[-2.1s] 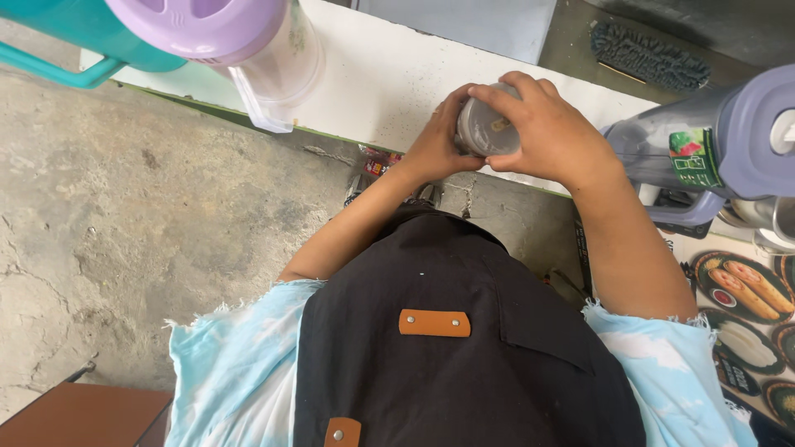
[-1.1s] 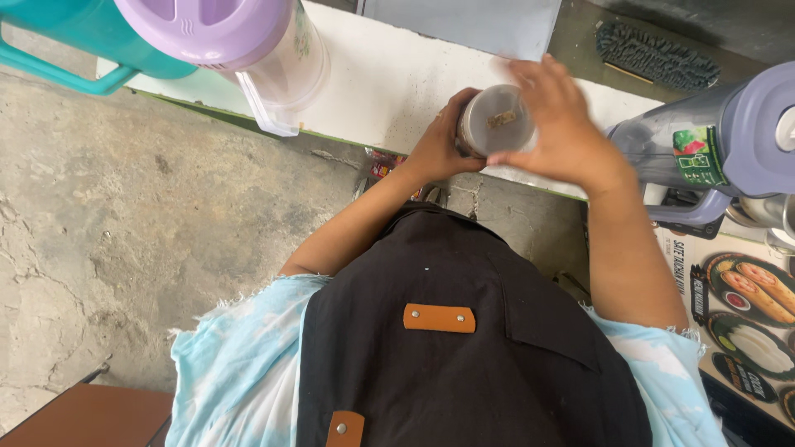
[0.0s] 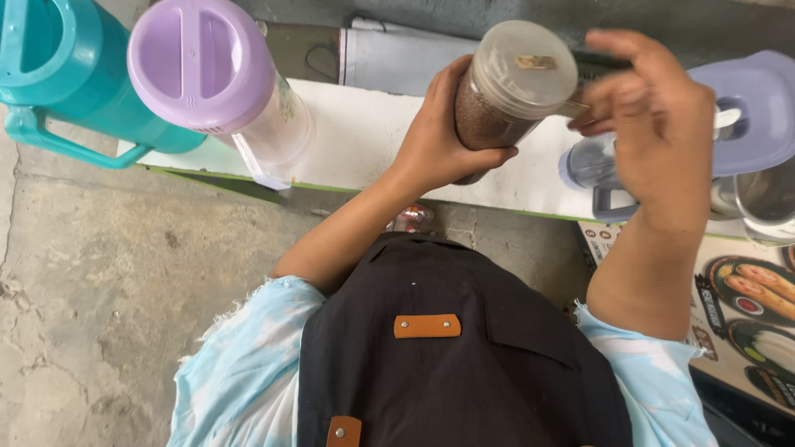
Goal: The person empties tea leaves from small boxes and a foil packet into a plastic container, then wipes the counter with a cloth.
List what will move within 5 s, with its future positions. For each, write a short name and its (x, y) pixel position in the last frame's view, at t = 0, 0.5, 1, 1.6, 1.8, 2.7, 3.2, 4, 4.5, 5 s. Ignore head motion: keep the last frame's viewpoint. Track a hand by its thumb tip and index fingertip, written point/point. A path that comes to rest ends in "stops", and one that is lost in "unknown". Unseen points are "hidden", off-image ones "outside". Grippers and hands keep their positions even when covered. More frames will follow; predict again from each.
clear lidded plastic container of tea leaves: (507, 93) (519, 83) (541, 65) (565, 82) (567, 87) (575, 84) (526, 91) (526, 118) (516, 155) (558, 239)
left hand: (510, 154)/(472, 55) (512, 142)/(494, 35) (501, 127)/(452, 48) (522, 165)/(466, 79) (527, 180)/(493, 97) (455, 108)/(511, 108) (433, 121)/(490, 108) (410, 99)/(477, 85) (435, 110)/(498, 107) (455, 154)/(504, 166)
right hand: (625, 83)/(598, 39) (514, 64)/(517, 15) (572, 102)/outside (707, 47)/outside (709, 47)/outside (662, 95)/outside (522, 147)/(619, 0) (491, 163)/(587, 77) (495, 192)/(588, 112) (517, 267)/(638, 225)

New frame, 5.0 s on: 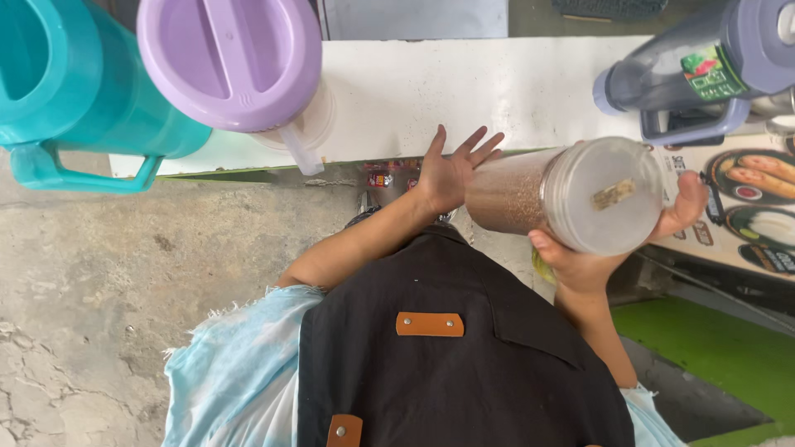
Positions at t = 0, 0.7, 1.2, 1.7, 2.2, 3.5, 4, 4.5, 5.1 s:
clear lidded plastic container of tea leaves: (562, 195) (506, 90) (323, 313) (303, 407) outside outside outside (313, 315) (347, 196)
dark checked cloth: hidden hidden hidden hidden outside outside (327, 328) (398, 260) (508, 174)
left hand: (440, 122)/(492, 127) (439, 133)/(488, 124) (423, 215)/(451, 196) (258, 440)/(264, 381) outside outside outside (349, 321)/(289, 308) (369, 215)/(323, 175)
right hand: (527, 232)/(647, 167) (594, 105)/outside (370, 332)/(326, 197) outside/(253, 409) outside (108, 390)/(98, 397) (305, 284)/(301, 269) (415, 255)/(408, 227) (521, 171)/(535, 151)

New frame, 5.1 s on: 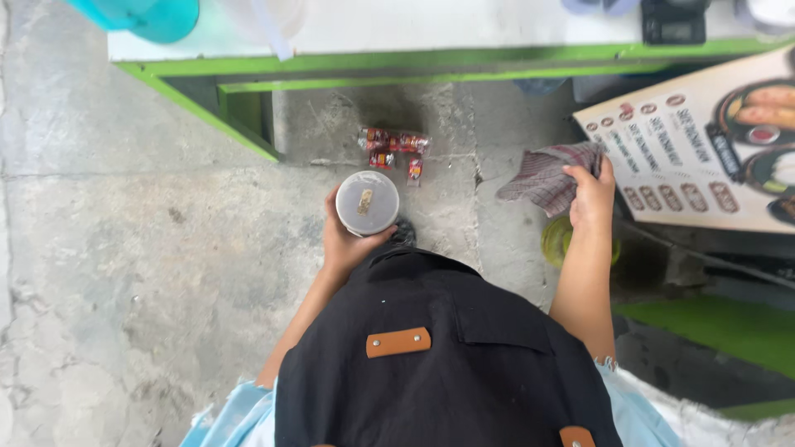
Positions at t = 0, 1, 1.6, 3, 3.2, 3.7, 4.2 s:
clear lidded plastic container of tea leaves: (368, 206) (396, 200) (390, 228) (385, 191) (370, 211) (417, 143) (352, 63)
dark checked cloth: (551, 178) (531, 46) (423, 113) (479, 50) (478, 2) (485, 91) (590, 237)
left hand: (391, 227)/(342, 184) (418, 217)/(354, 215) (421, 242)/(376, 236) (418, 208)/(345, 191) (404, 217)/(335, 219) (436, 179)/(375, 143) (386, 98)/(317, 57)
right hand: (568, 170)/(586, 146) (503, 19)/outside (368, 150)/(349, 138) outside outside (478, 163)/(472, 150) (544, 236)/(552, 236)

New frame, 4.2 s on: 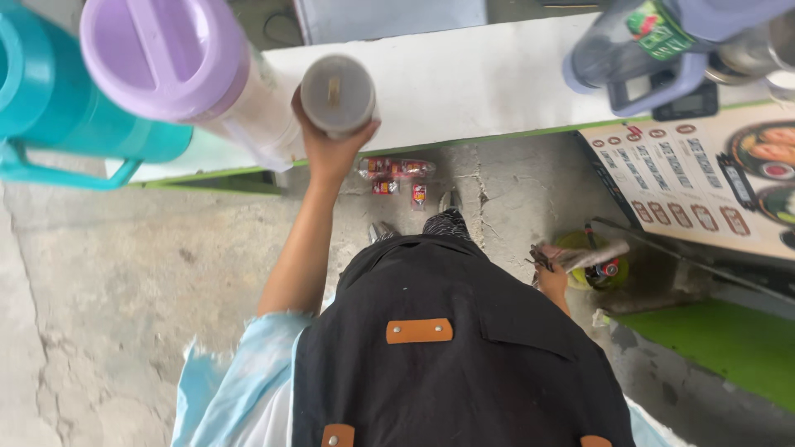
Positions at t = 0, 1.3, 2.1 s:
clear lidded plastic container of tea leaves: (338, 99) (306, 117) (306, 117)
dark checked cloth: (574, 257) (441, 189) (438, 194)
clear pitcher with blue-grey lid and handle: (658, 40) (658, 40) (632, 85)
left hand: (374, 124)/(306, 85) (444, 199)/(434, 184) (429, 203)/(432, 184)
right hand: (531, 253)/(539, 252) (499, 192)/(515, 169) (594, 144)/(587, 144)

